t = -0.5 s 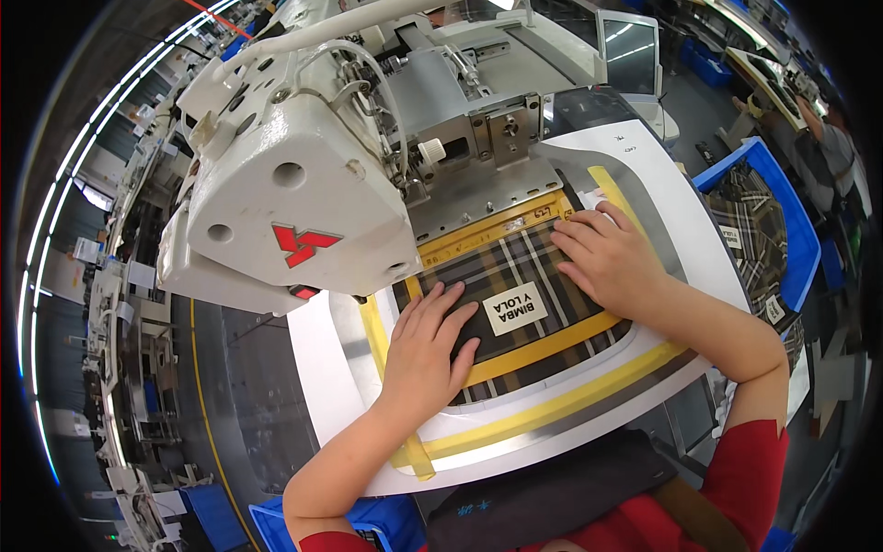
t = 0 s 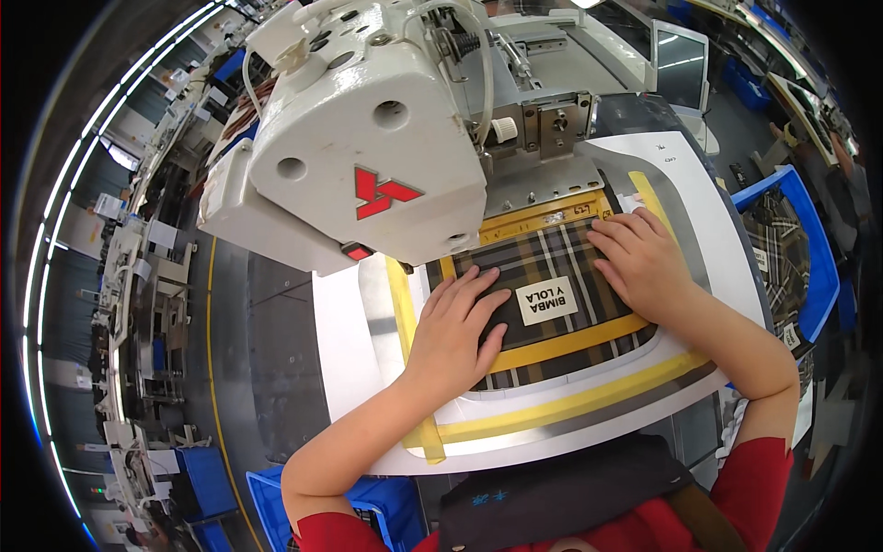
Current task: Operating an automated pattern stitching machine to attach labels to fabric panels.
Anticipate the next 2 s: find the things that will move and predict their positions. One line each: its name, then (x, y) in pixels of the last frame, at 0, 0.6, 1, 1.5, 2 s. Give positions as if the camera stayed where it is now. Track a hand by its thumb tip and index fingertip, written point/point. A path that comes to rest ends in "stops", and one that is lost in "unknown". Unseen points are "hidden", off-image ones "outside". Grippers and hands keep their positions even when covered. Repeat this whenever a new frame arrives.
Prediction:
stitching template with labeled plaid fabric panel: (544, 299) (518, 308) (491, 314) (482, 316) (481, 317)
left hand: (498, 327)/(502, 293) (468, 333)/(471, 302) (439, 335)/(443, 308) (426, 335)/(430, 307) (468, 385)/(470, 360)
right hand: (601, 263)/(593, 236) (574, 277)/(568, 248) (550, 288)/(544, 257) (541, 294)/(533, 263) (549, 297)/(538, 271)

